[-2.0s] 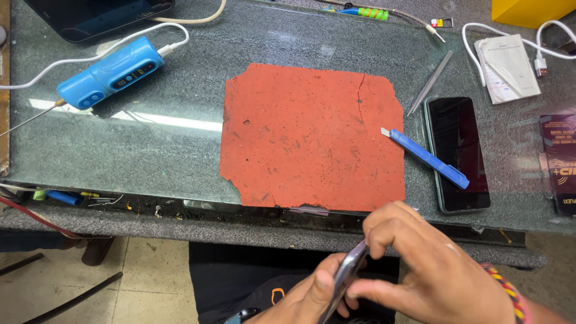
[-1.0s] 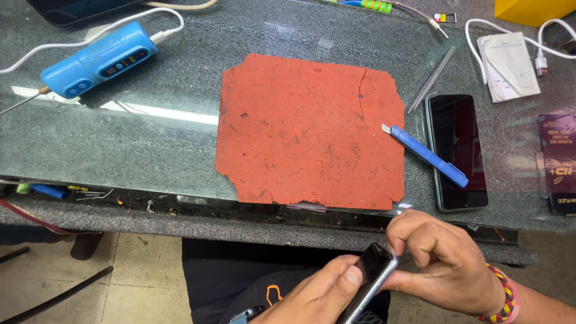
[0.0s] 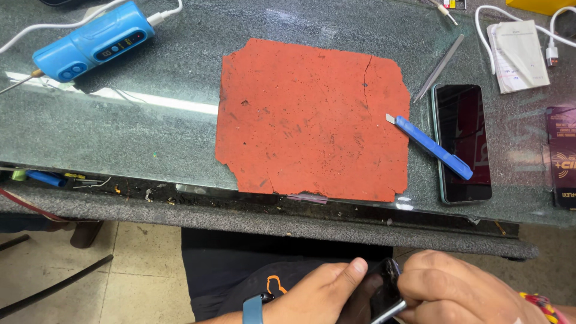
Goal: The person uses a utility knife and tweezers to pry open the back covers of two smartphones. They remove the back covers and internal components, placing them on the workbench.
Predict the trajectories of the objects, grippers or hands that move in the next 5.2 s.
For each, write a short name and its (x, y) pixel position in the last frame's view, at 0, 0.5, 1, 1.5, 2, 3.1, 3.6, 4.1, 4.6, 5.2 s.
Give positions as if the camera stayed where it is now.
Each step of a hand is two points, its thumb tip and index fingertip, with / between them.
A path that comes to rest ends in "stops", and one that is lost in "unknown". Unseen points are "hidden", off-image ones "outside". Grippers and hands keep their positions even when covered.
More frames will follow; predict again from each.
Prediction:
silver smartphone body with white battery: (373, 299) (360, 290) (354, 288) (336, 268) (344, 282) (312, 235) (326, 220) (414, 190) (376, 171) (339, 168)
silver phone back cover: hidden hidden hidden (337, 268) (347, 282) (318, 233) (329, 219) (417, 187) (380, 168) (338, 165)
left hand: (360, 265)/(379, 291) (350, 254)/(364, 285) (349, 250)/(360, 283) (322, 227)/(369, 240) (333, 248)/(378, 269) (271, 223)/(326, 180) (276, 204)/(343, 167) (361, 181)/(402, 165) (312, 150)/(348, 127) (371, 167)/(304, 98)
right hand: outside/(411, 312) (400, 303)/(399, 285) (392, 304)/(389, 289) (373, 261)/(371, 197) (379, 272)/(394, 235) (316, 307)/(338, 220) (348, 268)/(361, 220) (384, 213)/(403, 193) (389, 192)/(406, 167) (346, 231)/(349, 180)

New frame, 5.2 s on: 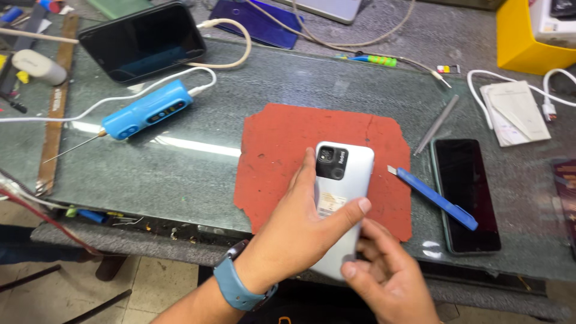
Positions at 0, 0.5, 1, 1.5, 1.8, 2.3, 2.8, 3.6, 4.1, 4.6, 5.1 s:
silver smartphone body with white battery: (340, 207) (349, 216) (335, 213) (335, 208) stops
silver phone back cover: (342, 205) (349, 195) (325, 184) (309, 174) (299, 170) (304, 165) (300, 168) stops
teal smartphone body with black battery: (465, 195) (465, 195) (465, 195) (465, 195) (465, 195) (465, 195) (465, 195) (465, 195) (492, 194) (383, 319) (399, 322)
blue utility knife: (435, 198) (435, 198) (435, 198) (435, 198) (435, 198) (435, 198) (435, 198) (518, 173) stops
left hand: (361, 206)/(307, 148) (373, 205)/(345, 150) (366, 178)/(362, 176) (352, 170)/(344, 169) (314, 169)/(312, 152) (314, 170)/(312, 136) (297, 282)/(287, 243) (301, 320)/(286, 272) (348, 318)/(331, 256) (371, 321)/(381, 283) unknown
right hand: (349, 268)/(353, 219) (342, 276)/(342, 228) (349, 285)/(347, 239) (359, 292)/(356, 249) (369, 293)/(360, 263) (372, 288)/(369, 282) (453, 273)/(462, 264) (527, 215)/(544, 212) (483, 225)/(512, 203) outside/(414, 321) outside/(416, 318)

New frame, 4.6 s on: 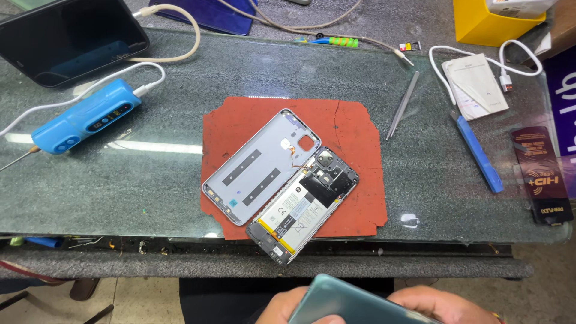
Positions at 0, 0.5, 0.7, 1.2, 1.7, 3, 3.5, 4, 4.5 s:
teal smartphone body with black battery: (360, 310) (371, 319) (363, 286) (337, 285) (345, 287) (349, 304) (353, 300) (352, 305) (342, 315)
teal phone back cover: (360, 308) hidden hidden hidden hidden hidden (367, 297) (365, 304) (355, 313)
right hand: (424, 319)/(391, 302) outside/(390, 307) (364, 307)/(400, 302) (366, 314)/(371, 302) outside/(368, 313) (381, 306)/(414, 290) (372, 310)/(404, 272) (375, 312)/(406, 261) (362, 317)/(392, 270)

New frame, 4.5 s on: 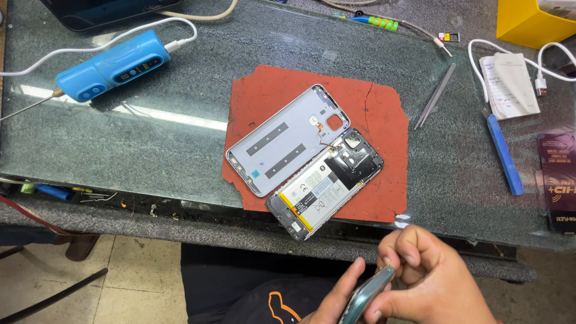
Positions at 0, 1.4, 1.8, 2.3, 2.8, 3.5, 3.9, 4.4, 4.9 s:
teal smartphone body with black battery: (364, 299) (290, 306) (296, 279) (301, 258) (315, 255) (321, 257) (321, 263) (338, 272) (342, 273)
teal phone back cover: (367, 299) (297, 306) (304, 278) (339, 260) (390, 245) (410, 248) (459, 232) (468, 191) (480, 185)
black plastic motherboard cover: hidden hidden hidden hidden (385, 192) (409, 197) (468, 173) (477, 149) (475, 145)
fingerprint sensor with orange flex cable: hidden hidden hidden hidden (392, 198) (416, 201) (475, 177) (485, 151) (483, 147)
left hand: (366, 318)/(361, 266) (299, 278)/(345, 284) (249, 277)/(296, 215) (255, 243)/(313, 211) (253, 217)/(316, 178) (263, 214)/(340, 188) (267, 221)/(323, 192) (299, 218)/(357, 224) (305, 220)/(361, 227)
right hand: (376, 302)/(411, 260) (338, 319)/(329, 306) (340, 309)/(340, 273) (361, 297)/(363, 254) (411, 268)/(384, 239) (408, 231)/(375, 236) (490, 273)/(443, 216) (504, 230)/(479, 199) (497, 225)/(527, 204)

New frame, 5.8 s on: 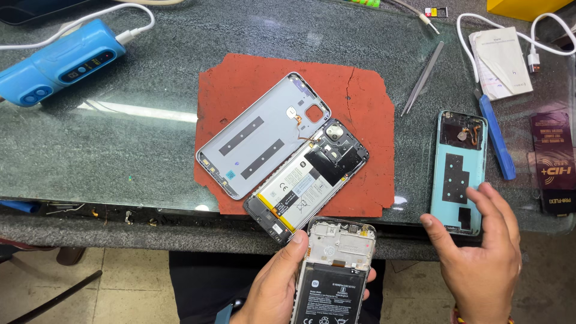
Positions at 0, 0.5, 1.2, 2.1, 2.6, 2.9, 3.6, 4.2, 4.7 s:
teal phone back cover: (458, 173) (458, 173) (453, 171) (461, 149) stops
black plastic motherboard cover: (463, 131) (463, 131) (458, 125) (412, 174) (435, 163) (428, 171) (417, 174) (411, 176) (408, 180)
left hand: (296, 231)/(353, 238) (303, 233)/(357, 245) (303, 233)/(354, 244) (299, 232)/(351, 243) (299, 232)/(351, 243) (301, 234)/(350, 245) (301, 234)/(350, 244) (326, 264)/(362, 260) (330, 282)/(362, 260)
right hand: (428, 219)/(474, 196) (459, 160)/(472, 121) (462, 144)/(467, 117) (412, 195)/(429, 157) (426, 183)/(466, 149) (407, 188)/(465, 150) (397, 189)/(444, 149) (393, 189)/(436, 152) (385, 192)/(439, 157)

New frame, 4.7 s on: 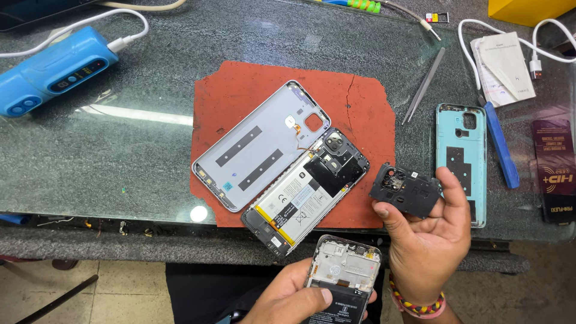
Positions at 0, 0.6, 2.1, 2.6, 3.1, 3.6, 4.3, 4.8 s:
black plastic motherboard cover: (406, 191) (403, 196) (383, 196) (379, 222) (373, 221) (374, 219) (395, 195) (352, 159)
fingerprint sensor with orange flex cable: hidden hidden hidden (374, 217) (366, 213) (389, 198) (423, 177) hidden
left hand: (327, 295)/(359, 271) (327, 295)/(358, 271) (326, 295)/(359, 271) (322, 295)/(354, 263) (314, 294)/(350, 258) (315, 296)/(350, 255) (321, 299)/(360, 254) (320, 302)/(357, 267)
right hand: (383, 203)/(437, 167) (381, 205)/(434, 174) (387, 212)/(408, 180) (396, 235)/(404, 225) (380, 240)/(389, 217) (396, 210)/(400, 203) (417, 211)/(422, 194) (379, 162)/(375, 150)

